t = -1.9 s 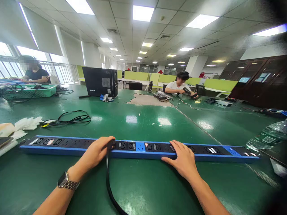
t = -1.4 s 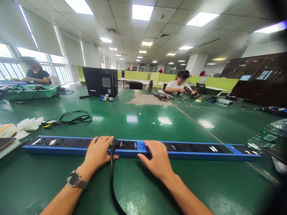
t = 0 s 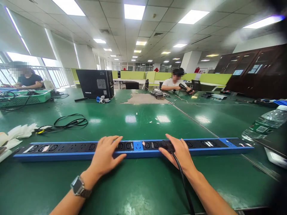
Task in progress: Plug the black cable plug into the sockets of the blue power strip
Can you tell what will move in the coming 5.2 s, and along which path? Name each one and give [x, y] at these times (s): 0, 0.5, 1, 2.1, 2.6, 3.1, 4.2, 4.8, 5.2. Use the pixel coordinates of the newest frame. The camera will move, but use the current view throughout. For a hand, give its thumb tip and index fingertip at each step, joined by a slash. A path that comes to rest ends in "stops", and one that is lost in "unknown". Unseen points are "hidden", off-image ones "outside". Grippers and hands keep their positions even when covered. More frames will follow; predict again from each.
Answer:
black cable with plug: [168, 146] [170, 148] [139, 145] [169, 142] [168, 145] [167, 138] [109, 148] [142, 144] [140, 146]
left hand: [124, 153]/[123, 138] [168, 144]/[174, 139] [138, 145]/[142, 139] [139, 156]/[134, 138] [157, 153]/[156, 138] [163, 140]/[167, 132] [105, 152]/[111, 142] [113, 156]/[110, 140] [135, 151]/[138, 138]
right hand: [161, 148]/[165, 137] [167, 151]/[168, 139] [161, 153]/[168, 139] [164, 142]/[163, 138] [164, 148]/[163, 137] [163, 153]/[166, 139] [106, 150]/[105, 144] [137, 144]/[137, 140] [138, 153]/[145, 133]

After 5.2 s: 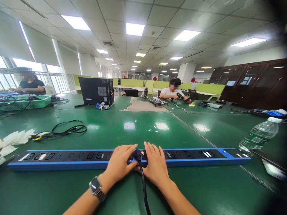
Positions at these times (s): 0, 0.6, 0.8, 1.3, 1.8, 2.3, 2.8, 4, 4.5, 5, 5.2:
black cable with plug: [138, 155] [104, 154] [108, 155] [108, 152] [165, 151] [167, 156] [151, 144] [151, 145] [167, 153] [168, 158] [167, 157]
left hand: [133, 160]/[136, 147] [109, 155]/[109, 148] [111, 157]/[112, 150] [104, 163]/[107, 148] [111, 164]/[108, 145] [160, 164]/[161, 148] [147, 146]/[153, 138] [129, 165]/[129, 148] [129, 166]/[129, 148] [165, 162]/[168, 150] [162, 153]/[169, 149]
right hand: [136, 163]/[143, 142] [136, 163]/[140, 148] [134, 161]/[138, 147] [104, 151]/[103, 146] [161, 152]/[159, 147] [162, 162]/[165, 144] [163, 165]/[167, 149] [146, 146]/[148, 139] [162, 153]/[161, 148] [162, 163]/[165, 149] [162, 162]/[165, 149]

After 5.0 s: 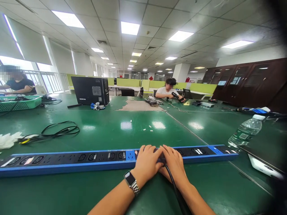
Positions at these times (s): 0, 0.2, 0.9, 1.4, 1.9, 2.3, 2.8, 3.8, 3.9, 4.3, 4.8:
black cable with plug: [162, 158] [161, 156] [100, 158] [100, 157] [137, 150] [132, 157] [132, 157] [99, 155] [98, 157] [116, 148] [162, 153]
left hand: [159, 162]/[162, 150] [156, 153]/[163, 148] [100, 157]/[109, 148] [100, 166]/[101, 146] [103, 168]/[102, 149] [114, 165]/[114, 147] [134, 156]/[137, 151] [102, 159]/[106, 155] [101, 160]/[104, 155] [97, 171]/[100, 148] [103, 165]/[103, 147]
right hand: [157, 162]/[160, 148] [157, 161]/[160, 148] [153, 162]/[159, 147] [100, 166]/[104, 148] [130, 150]/[130, 145] [127, 159]/[126, 150] [137, 165]/[141, 149] [98, 163]/[97, 145] [96, 167]/[95, 147] [112, 150]/[113, 143] [158, 153]/[157, 148]

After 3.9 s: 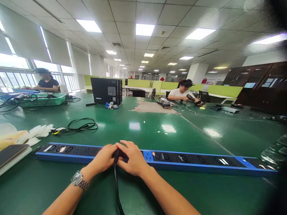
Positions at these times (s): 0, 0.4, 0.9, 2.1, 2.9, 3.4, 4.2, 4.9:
black cable with plug: [117, 153] [135, 147] [181, 157] [155, 140] [156, 151] [181, 157] [180, 158] [182, 154]
left hand: [121, 157]/[123, 152] [116, 167]/[118, 146] [123, 161]/[121, 144] [156, 143]/[158, 135] [146, 166]/[144, 149] [147, 165]/[144, 149] [168, 163]/[167, 153] [180, 153]/[182, 147]
right hand: [117, 162]/[116, 144] [133, 148]/[133, 142] [178, 157]/[176, 151] [181, 168]/[180, 152] [153, 152]/[153, 146] [177, 158]/[175, 151] [176, 159]/[174, 152] [174, 167]/[178, 153]

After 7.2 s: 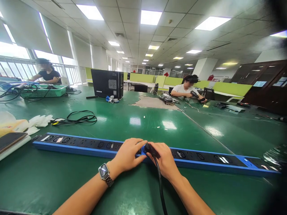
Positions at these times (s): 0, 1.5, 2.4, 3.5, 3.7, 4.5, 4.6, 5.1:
black cable with plug: [150, 149] [117, 147] [179, 154] [156, 142] [143, 147] [179, 151] [181, 151] [178, 155]
left hand: [145, 156]/[148, 143] [119, 159]/[119, 137] [124, 155]/[121, 139] [156, 143]/[159, 136] [143, 150]/[147, 143] [147, 161]/[144, 144] [147, 161]/[144, 144] [174, 162]/[177, 147]
right hand: [149, 152]/[147, 145] [116, 153]/[115, 142] [175, 154]/[173, 147] [171, 163]/[177, 148] [170, 162]/[177, 148] [176, 151]/[175, 145] [178, 153]/[177, 147] [175, 157]/[177, 145]

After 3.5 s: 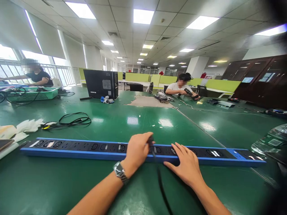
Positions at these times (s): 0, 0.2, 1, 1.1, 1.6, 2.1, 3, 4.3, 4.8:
black cable with plug: [150, 140] [138, 147] [173, 147] [175, 148] [173, 152] [156, 142] [166, 147] [109, 146] [107, 148]
left hand: [150, 142]/[153, 135] [138, 149]/[141, 142] [142, 160]/[139, 143] [142, 160]/[139, 143] [169, 159]/[171, 144] [152, 146]/[157, 138] [139, 160]/[138, 143] [113, 147]/[113, 141] [107, 150]/[114, 144]
right hand: [166, 160]/[172, 145] [165, 159]/[172, 145] [170, 148]/[169, 142] [172, 150]/[171, 144] [169, 154]/[171, 142] [171, 159]/[173, 145] [161, 147]/[162, 140] [167, 153]/[172, 140] [109, 152]/[107, 141]

